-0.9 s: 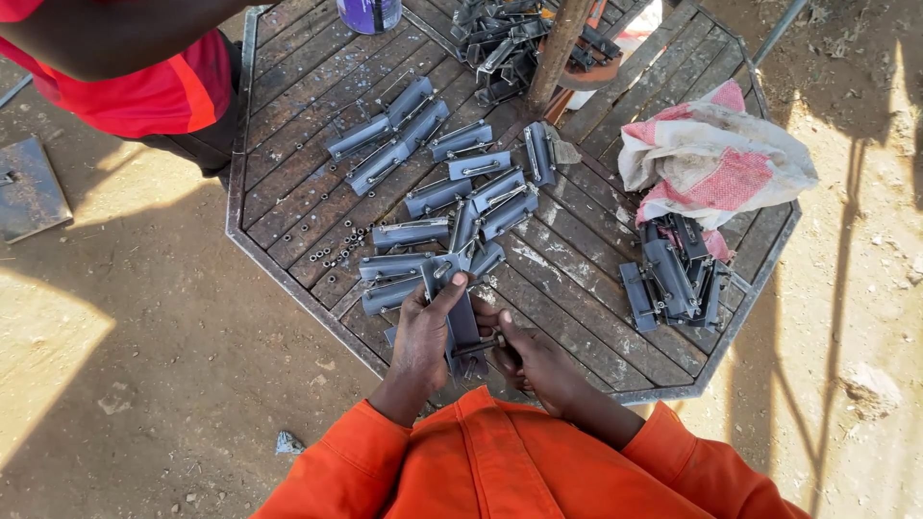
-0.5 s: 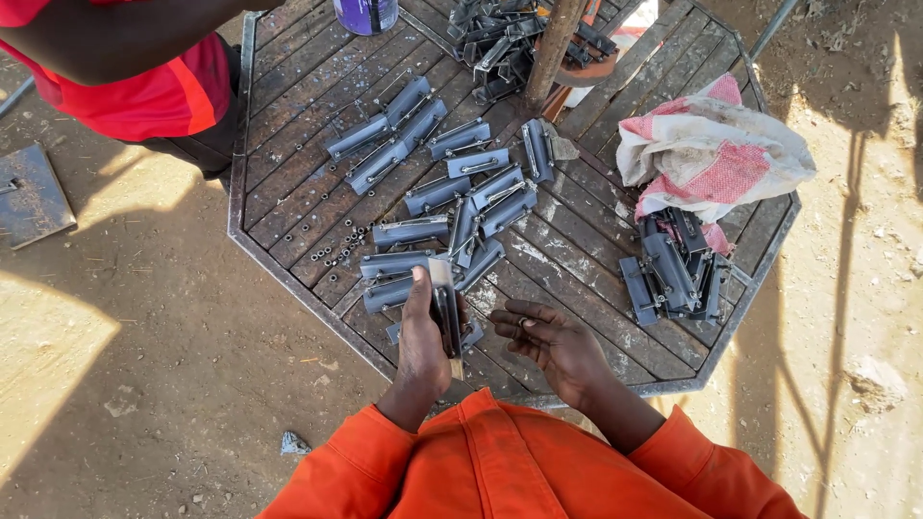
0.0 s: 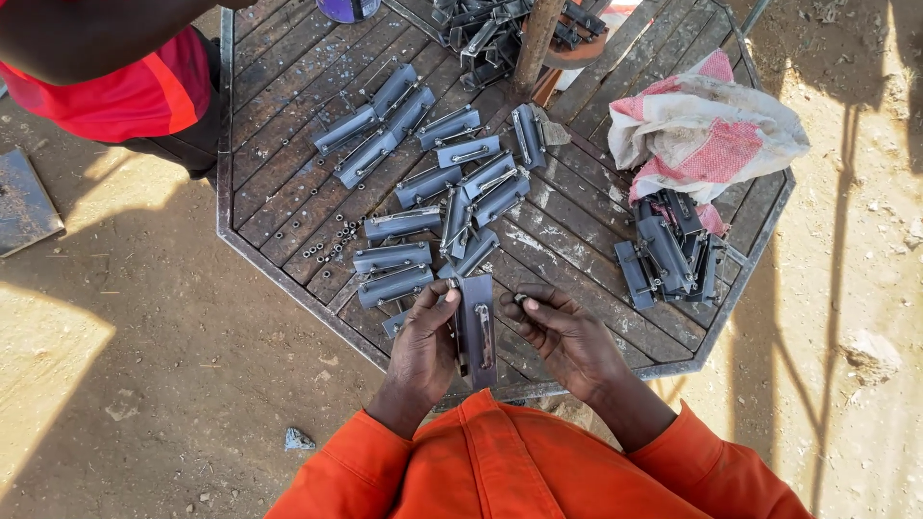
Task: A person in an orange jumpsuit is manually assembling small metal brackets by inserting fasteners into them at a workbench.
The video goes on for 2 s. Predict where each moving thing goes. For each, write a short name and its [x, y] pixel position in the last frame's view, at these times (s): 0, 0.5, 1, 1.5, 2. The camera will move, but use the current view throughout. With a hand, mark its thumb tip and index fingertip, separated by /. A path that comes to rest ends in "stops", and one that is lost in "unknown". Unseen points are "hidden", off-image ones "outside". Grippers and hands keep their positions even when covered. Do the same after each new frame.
grey metal bracket with bolt: [475, 332] [475, 343] [482, 353] [487, 362] [490, 367]
left hand: [454, 293]/[459, 286] [446, 300]/[459, 293] [455, 306]/[465, 296] [470, 312]/[481, 308] [479, 316]/[494, 311]
right hand: [529, 304]/[519, 290] [518, 302]/[512, 289] [509, 304]/[511, 290] [516, 296]/[531, 338] [532, 297]/[526, 336]

